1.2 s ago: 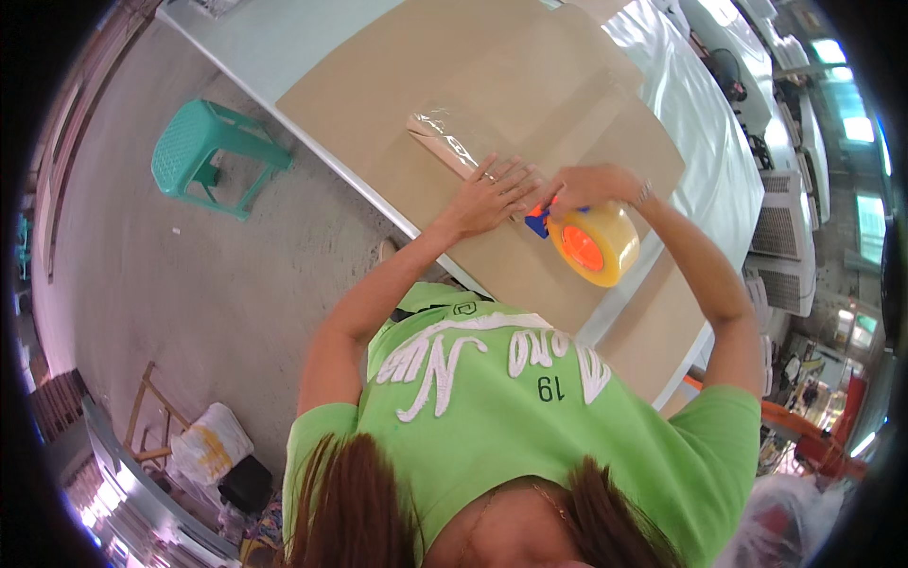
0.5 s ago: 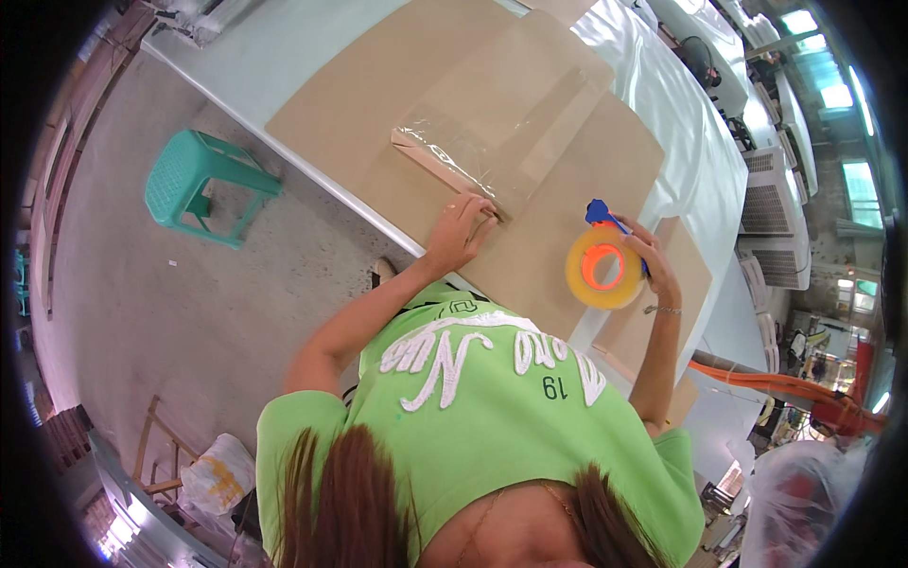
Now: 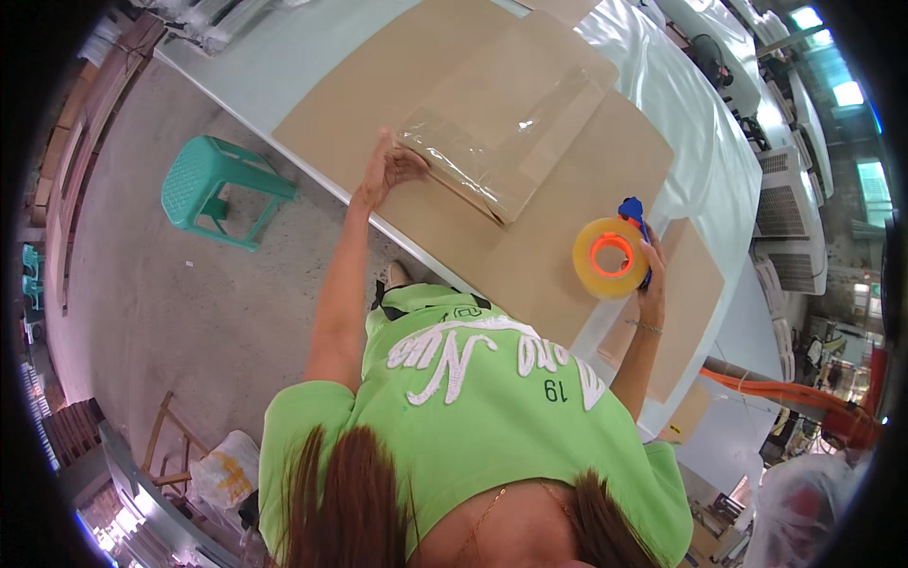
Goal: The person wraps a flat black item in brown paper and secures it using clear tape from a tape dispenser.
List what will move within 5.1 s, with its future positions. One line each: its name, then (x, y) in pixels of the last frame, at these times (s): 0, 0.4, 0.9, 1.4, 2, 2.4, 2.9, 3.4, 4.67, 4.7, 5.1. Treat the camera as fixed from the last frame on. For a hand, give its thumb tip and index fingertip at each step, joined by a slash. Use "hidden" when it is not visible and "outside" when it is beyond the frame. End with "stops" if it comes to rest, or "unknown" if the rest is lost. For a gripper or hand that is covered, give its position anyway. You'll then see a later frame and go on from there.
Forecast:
flat brown paper-wrapped package: (509, 114) (509, 114) (509, 114) (509, 114) (531, 122) (521, 129) (423, 110) (428, 119) (477, 134) stops
left hand: (406, 135)/(438, 166) (420, 136)/(455, 158) (410, 130)/(390, 115) (399, 119)/(410, 110) (478, 91)/(476, 79) (492, 82)/(497, 76) (402, 37)/(405, 20) (366, 82)/(378, 76) (450, 112)/(463, 80) (456, 114)/(471, 83) (463, 129)/(481, 100)
right hand: (646, 242)/(641, 222) (643, 238)/(637, 218) (626, 249)/(637, 236) (634, 267)/(635, 256) (570, 196)/(571, 189) (471, 185)/(490, 192) (491, 123)/(497, 113) (491, 98)/(497, 98) (522, 103)/(551, 100) (524, 99)/(553, 96) (555, 82)/(581, 84)

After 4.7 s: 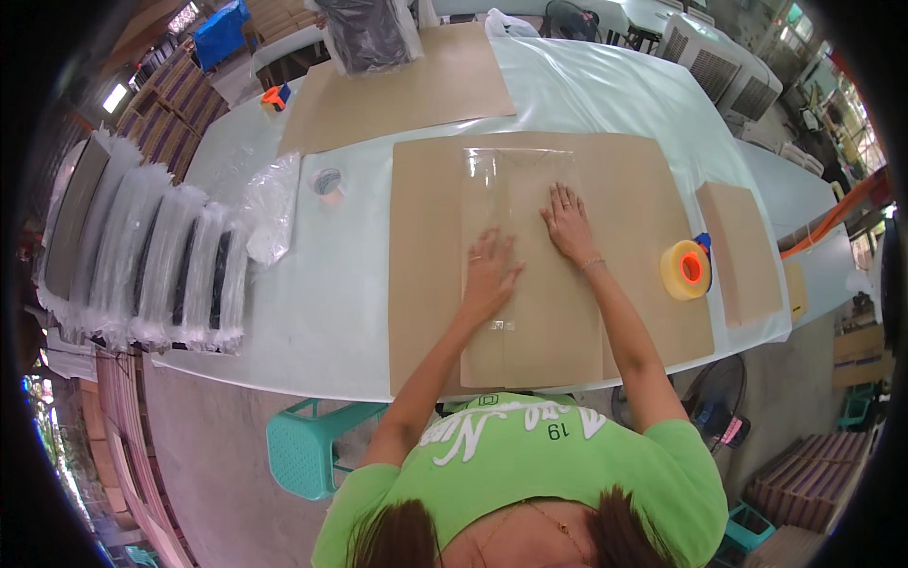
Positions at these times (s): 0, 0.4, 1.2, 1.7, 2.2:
left hand: (518, 269)/(506, 234) (534, 276)/(525, 242) (456, 318)/(456, 287) (453, 343)/(468, 298) (455, 348)/(479, 304)
right hand: (543, 208)/(555, 185) (542, 170)/(556, 152) (596, 287)/(598, 261) (609, 325)/(590, 280) (606, 333)/(575, 290)

